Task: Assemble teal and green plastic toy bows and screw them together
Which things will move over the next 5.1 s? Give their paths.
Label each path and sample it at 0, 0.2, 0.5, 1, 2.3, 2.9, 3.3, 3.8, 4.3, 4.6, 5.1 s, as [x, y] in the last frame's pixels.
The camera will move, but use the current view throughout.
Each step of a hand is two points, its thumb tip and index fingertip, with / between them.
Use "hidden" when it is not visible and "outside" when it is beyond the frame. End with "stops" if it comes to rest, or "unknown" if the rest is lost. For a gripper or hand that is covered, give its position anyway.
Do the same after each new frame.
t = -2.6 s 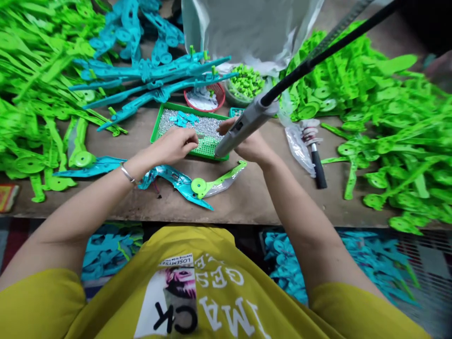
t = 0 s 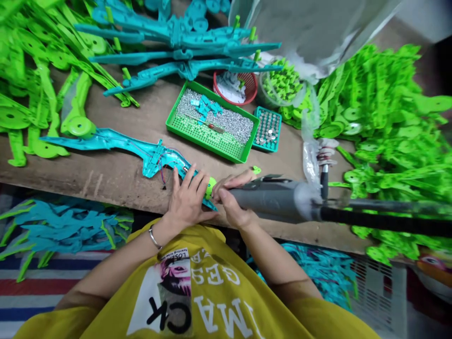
grey electric screwdriver: hidden hidden [321, 126] [297, 120] [300, 179] [314, 122] [324, 118] [364, 170] [340, 152] [346, 150] [302, 131]
left hand: [217, 206]/[210, 176] [217, 207]/[210, 175] [219, 211]/[209, 173] [220, 210]/[209, 173] [220, 210]/[221, 180] [219, 210]/[221, 180] [219, 209]/[221, 180] [220, 209]/[222, 180] [220, 211]/[221, 180] [221, 214]/[221, 179] [138, 173]/[147, 150]

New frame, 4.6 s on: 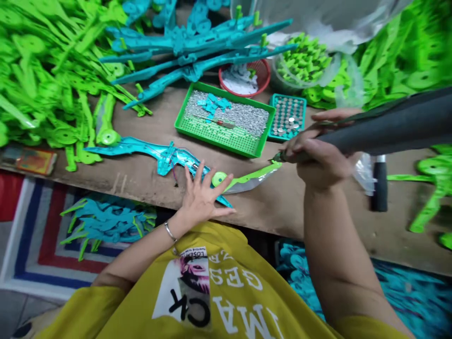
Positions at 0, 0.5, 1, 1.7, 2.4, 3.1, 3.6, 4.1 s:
grey electric screwdriver: [374, 132] [311, 116] [312, 110] stops
teal bow body with green limbs: [167, 157] [165, 160] [196, 168] [214, 177] [215, 179] [215, 176] stops
left hand: [234, 212]/[231, 177] [153, 173]/[159, 153] [182, 180]/[195, 168] [207, 172]/[223, 157] [216, 174]/[224, 166] [224, 187]/[217, 175] [222, 173]/[214, 175] [217, 181]/[215, 156]
right hand: [302, 143]/[313, 123] [247, 144]/[276, 124] [237, 193]/[249, 172] [246, 197]/[242, 200] [229, 184]/[227, 177] [226, 168]/[222, 169] [230, 174]/[229, 161] [222, 173]/[225, 170]

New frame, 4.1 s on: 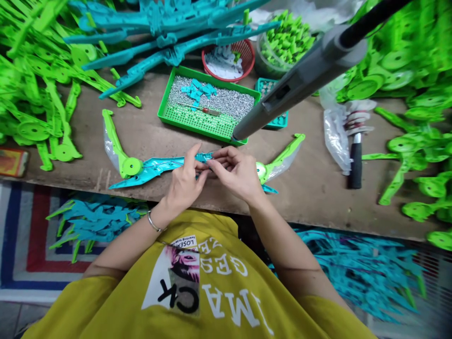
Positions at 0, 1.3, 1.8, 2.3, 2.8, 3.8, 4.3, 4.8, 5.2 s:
left hand: [205, 171]/[201, 145] [212, 162]/[209, 162] [212, 158]/[207, 158] [213, 164]/[207, 167] [211, 161]/[212, 159] [208, 165]/[208, 167] [209, 188]/[210, 165] [205, 185]/[209, 167] [202, 186]/[208, 169]
right hand: [209, 162]/[213, 159] [222, 162]/[210, 156] [215, 160]/[215, 155] [218, 160]/[213, 161] [217, 163]/[213, 163] [219, 158]/[211, 158] [214, 159]/[212, 160] [219, 159]/[209, 156] [236, 166]/[218, 155]

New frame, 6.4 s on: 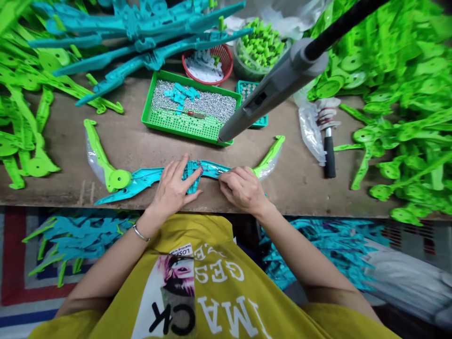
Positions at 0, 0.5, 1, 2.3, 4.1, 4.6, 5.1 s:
teal bow body with green limbs: [192, 174] [193, 176] [192, 175] [188, 173] [190, 173] [192, 174] [176, 188]
teal bow cover half: hidden hidden hidden hidden hidden [74, 213] [190, 183]
left hand: [197, 188]/[201, 170] [199, 189]/[201, 170] [197, 188]/[201, 170] [200, 192]/[198, 171] [198, 187]/[199, 168] [175, 183]/[180, 172] [198, 189]/[194, 175]
right hand: [222, 180]/[217, 182] [228, 172]/[230, 168] [224, 173]/[224, 170] [205, 178]/[198, 175] unknown

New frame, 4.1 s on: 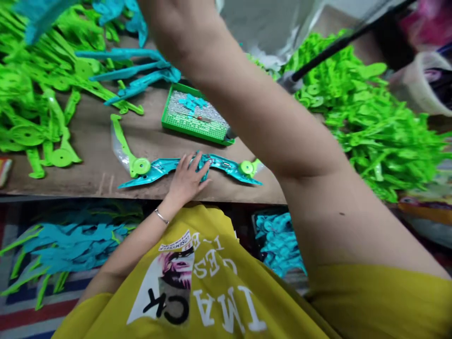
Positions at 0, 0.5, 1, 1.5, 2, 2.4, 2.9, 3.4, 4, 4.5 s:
teal bow body with green limbs: [201, 166] [205, 165] [188, 179] [193, 168] [192, 170] [196, 170] [198, 168] [190, 170] [188, 173] [194, 180]
teal bow cover half: hidden [128, 181] [215, 163] [214, 153] [217, 157] [254, 165] [227, 157] [208, 154] [200, 164] [199, 168]
left hand: [208, 178]/[208, 162] [190, 173]/[193, 164] [209, 179]/[204, 168] [207, 178]/[205, 169] [206, 179]/[204, 168] [204, 179]/[204, 164] [205, 180]/[206, 167] [205, 180]/[203, 171] [205, 183]/[197, 176] [191, 195]/[194, 184]

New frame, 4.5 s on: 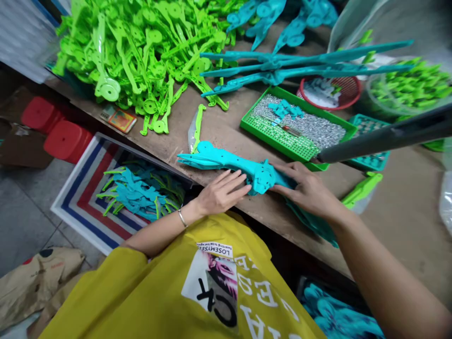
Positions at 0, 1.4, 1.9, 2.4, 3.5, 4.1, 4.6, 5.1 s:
teal bow body with green limbs: [251, 185] [251, 185] [260, 182] [265, 180] [268, 177] [271, 180] [269, 178] [282, 192]
teal bow cover half: [263, 176] [256, 178] [266, 176] [269, 175] [273, 169] [274, 172] [273, 170] [285, 185]
left hand: [240, 198]/[248, 189] [195, 167]/[181, 145] [267, 159]/[271, 146] [270, 176]/[273, 163] [340, 184]/[301, 182] [391, 213]/[319, 197] [392, 219]/[335, 205] [282, 162]/[254, 165]
right hand: [269, 184]/[265, 163] [267, 187]/[258, 160] [283, 196]/[277, 190] [271, 183]/[262, 183] [367, 223]/[344, 217] [383, 231]/[344, 223] [341, 225]/[344, 225] [354, 233]/[366, 229]

